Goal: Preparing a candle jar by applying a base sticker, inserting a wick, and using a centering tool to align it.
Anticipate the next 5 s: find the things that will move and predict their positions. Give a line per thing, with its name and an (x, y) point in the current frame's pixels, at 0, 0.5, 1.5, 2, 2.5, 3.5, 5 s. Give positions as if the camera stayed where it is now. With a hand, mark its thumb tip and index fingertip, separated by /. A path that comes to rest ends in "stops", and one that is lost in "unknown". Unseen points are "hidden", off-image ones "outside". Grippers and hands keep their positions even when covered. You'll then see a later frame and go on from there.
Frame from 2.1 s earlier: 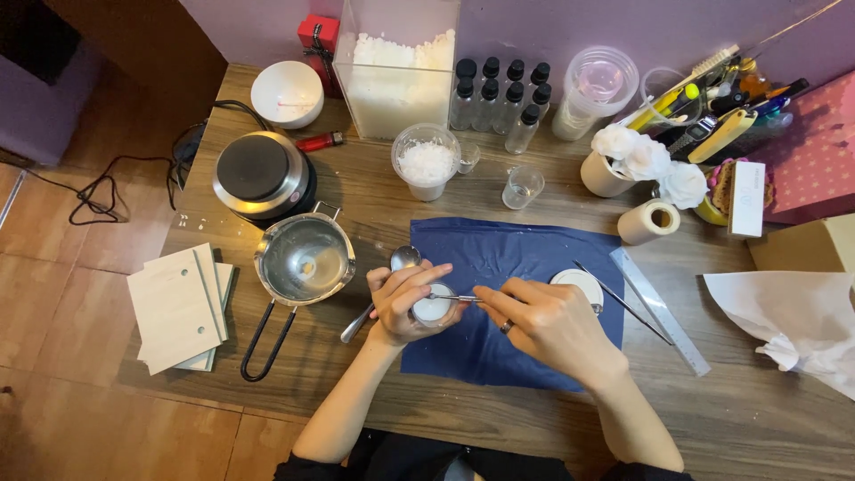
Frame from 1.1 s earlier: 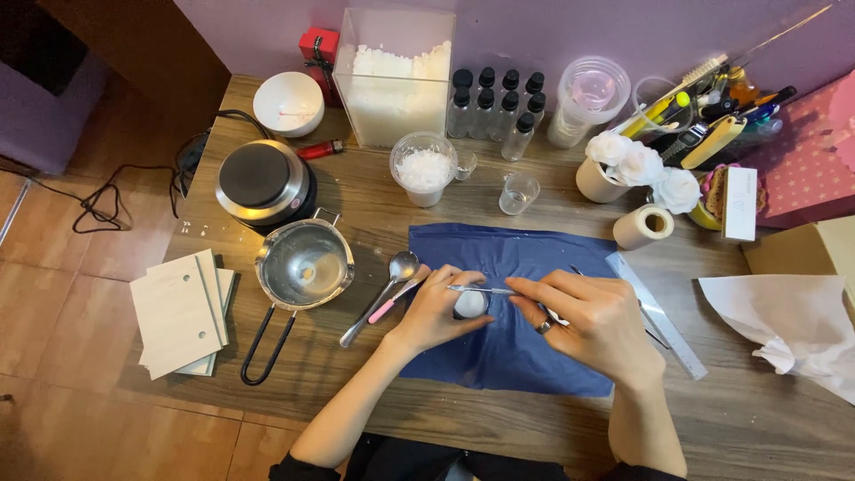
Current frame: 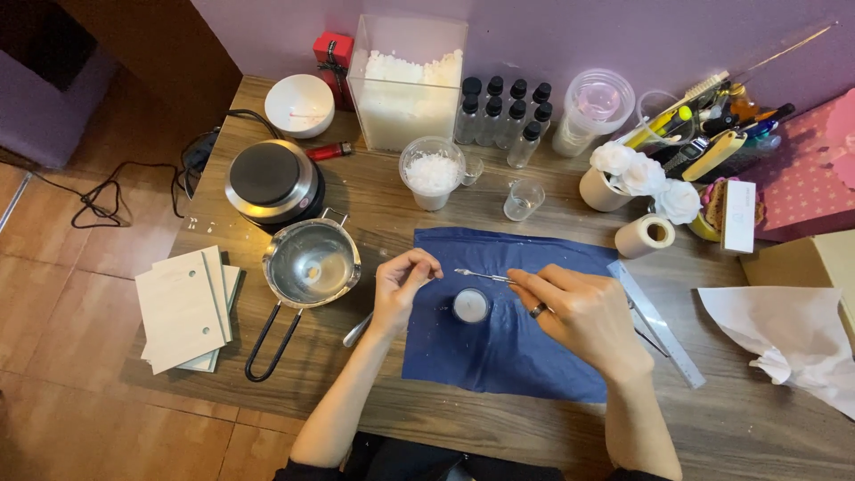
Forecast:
small glass candle jar with white wax: (469, 306) (469, 306) (469, 306) (457, 302) (431, 297) (429, 299) (445, 308)
thin metal spatula tool: (501, 278) (504, 277) (510, 240) (560, 265) (499, 267) (473, 303) (532, 293)
left hand: (431, 259)/(438, 275) (392, 252)/(396, 283) (491, 347)/(490, 271) (488, 304)/(473, 279) (464, 289)/(442, 276) (464, 301)/(439, 278) (483, 312)/(460, 291)
right hand: (520, 280)/(515, 279) (523, 281)/(518, 280) (563, 275)/(517, 246) (532, 272)/(536, 235) (506, 278)/(511, 298) (486, 302)/(504, 323) (524, 292)/(539, 298)

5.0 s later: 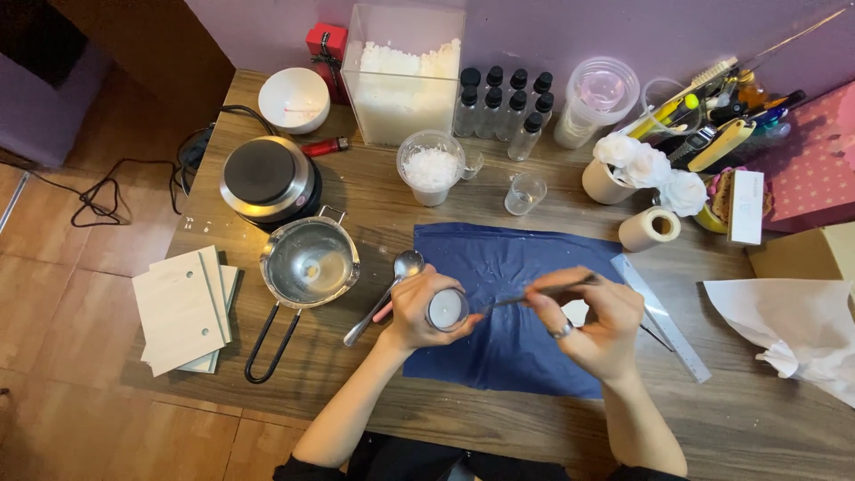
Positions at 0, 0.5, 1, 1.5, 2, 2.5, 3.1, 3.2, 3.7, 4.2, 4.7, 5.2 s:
small glass candle jar with white wax: (445, 309) (446, 311) (448, 311) (444, 310) (445, 299) (433, 279) (424, 257) (425, 258) (426, 267) stops
thin metal spatula tool: (534, 294) (514, 321) (498, 328) (502, 338) (514, 278) (522, 233) (533, 224) (522, 244) (486, 273) (480, 283) (473, 286) (472, 286)
left hand: (484, 312)/(460, 291) (483, 316)/(461, 293) (485, 313)/(460, 292) (479, 314)/(455, 290) (423, 275)/(449, 262) (416, 255)/(444, 258) (402, 242)/(421, 241) (408, 243)/(420, 239) (398, 244)/(423, 245) (408, 248)/(428, 249) (401, 254)/(418, 253) (401, 255)/(418, 254)
right hand: (526, 292)/(541, 299) (498, 318)/(502, 318) (495, 331)/(492, 331) (494, 334)/(498, 333) (518, 278)/(512, 277) (575, 238)/(536, 244) (524, 246)/(533, 216) (515, 252)/(513, 209) (494, 280)/(493, 275) (486, 285)/(485, 289) (484, 286)/(491, 296) (492, 283)/(498, 304)

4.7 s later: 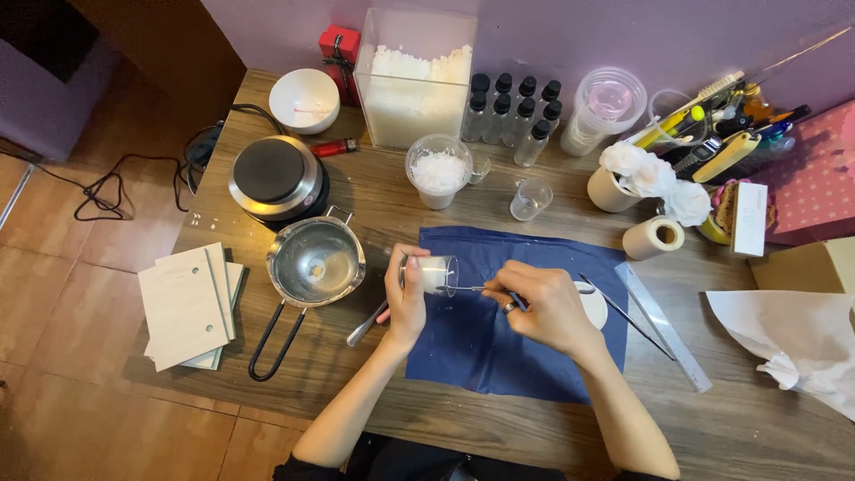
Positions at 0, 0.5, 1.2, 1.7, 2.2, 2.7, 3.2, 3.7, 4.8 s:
small glass candle jar with white wax: (436, 275) (433, 274) (429, 274) (430, 274) (430, 275) (432, 277) (432, 276) (441, 286) (443, 295)
left hand: (409, 256)/(425, 255) (409, 257)/(426, 256) (402, 261)/(419, 257) (406, 262)/(422, 259) (404, 263)/(422, 258) (403, 266)/(421, 260) (405, 265)/(423, 259) (425, 259)/(450, 268) (428, 266)/(453, 277)
right hand: (490, 289)/(498, 299) (499, 287)/(505, 307) (479, 285)/(492, 300) (486, 284)/(501, 305) (499, 290)/(494, 309) (506, 300)/(495, 315) (495, 293)/(501, 306) (493, 298)/(498, 300) (491, 305)/(505, 320)

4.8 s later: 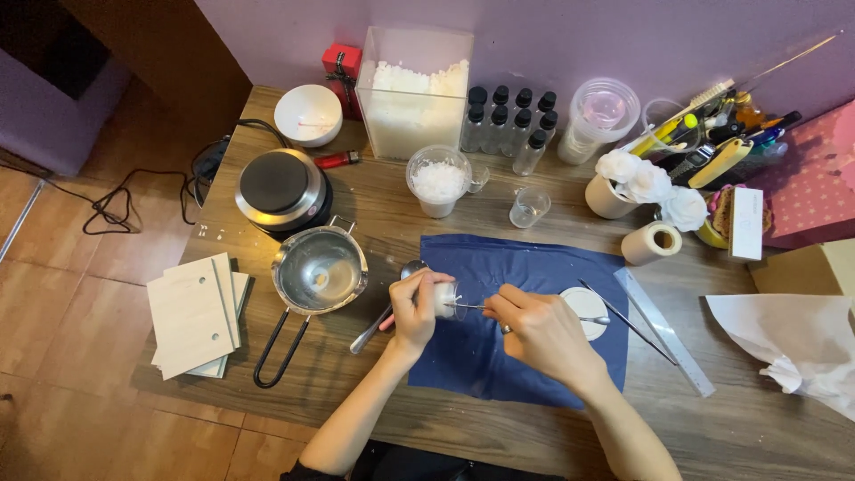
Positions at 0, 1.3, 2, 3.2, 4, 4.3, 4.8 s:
thin metal spatula tool: (480, 307) (503, 300) (477, 309) (488, 308) (486, 301) (481, 308) (472, 310)
left hand: (428, 271)/(453, 282) (438, 270)/(453, 271) (409, 269)/(439, 282) (421, 269)/(449, 278) (413, 268)/(442, 278) (417, 269)/(444, 280) (403, 271)/(434, 281)
right hand: (491, 308)/(504, 323) (513, 299)/(524, 306) (483, 309)/(497, 321) (498, 309)/(506, 311) (494, 304)/(497, 307) (487, 310)/(491, 312) (487, 312)/(486, 321)

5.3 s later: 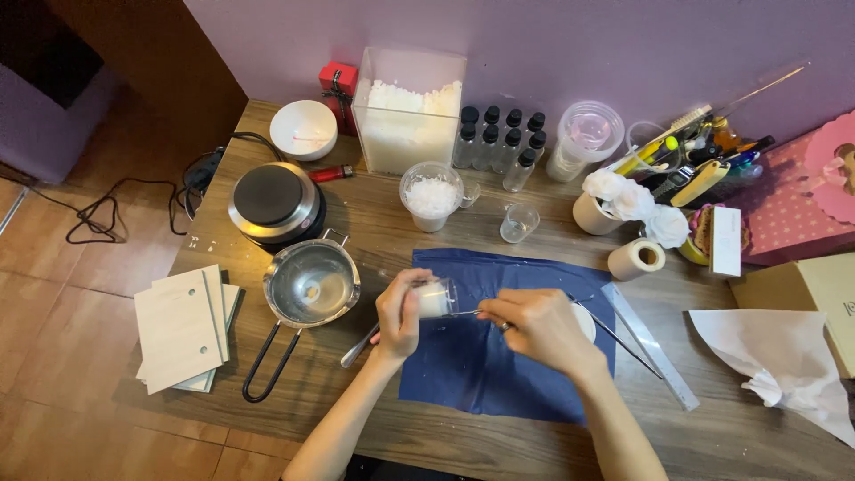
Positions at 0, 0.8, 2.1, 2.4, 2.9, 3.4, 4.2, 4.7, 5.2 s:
small glass candle jar with white wax: (434, 298) (450, 325) (420, 308) (419, 305) (435, 310) (433, 302) (439, 309) stops
thin metal spatula tool: (474, 311) (527, 303) (455, 329) (459, 324) (475, 325) (466, 305) (534, 308) stops
left hand: (411, 289)/(430, 276) (436, 296)/(457, 307) (386, 289)/(417, 288) (390, 291)/(416, 285) (404, 290)/(432, 297) (405, 277)/(432, 285) (418, 280)/(443, 292) stops
right hand: (489, 311)/(491, 319) (544, 306)/(541, 306) (481, 328)/(471, 335) (493, 332)/(471, 329) (487, 325)/(492, 332) (475, 308)/(482, 308) (453, 320)/(467, 326) (449, 311)/(456, 326) (454, 313)/(458, 326)

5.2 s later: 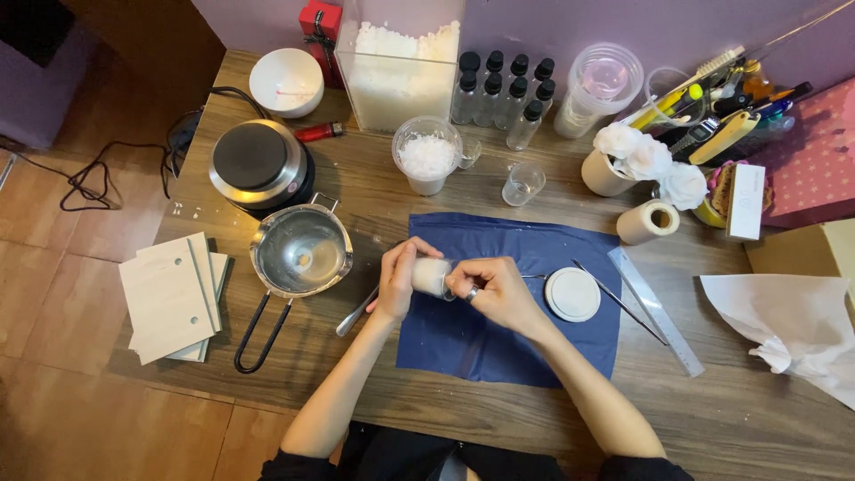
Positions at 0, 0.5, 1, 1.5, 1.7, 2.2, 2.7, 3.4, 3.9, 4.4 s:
small glass candle jar with white wax: (432, 277) (431, 252) (430, 266) (447, 276) (445, 278) (463, 283) stops
thin metal spatula tool: (529, 277) (497, 276) (531, 242) (509, 297) (500, 307) (483, 284) (483, 294) (475, 286) (472, 289) (470, 301)
left hand: (413, 242)/(441, 258) (452, 275)/(431, 248) (445, 274)/(433, 245) (468, 283)/(453, 259) (472, 278)/(450, 261) (489, 300)/(470, 263) (490, 305)/(472, 273) (485, 305)/(469, 251) (483, 294)/(475, 254) (484, 299)/(477, 257)
right hand: (449, 279)/(453, 293) (510, 281)/(515, 270) (559, 245)/(558, 238) (567, 312)/(537, 312) (527, 323)/(522, 318) (502, 284)/(491, 301) (502, 277)/(481, 303) (536, 307)/(487, 322) (512, 329)/(495, 342) (483, 362)/(497, 371)

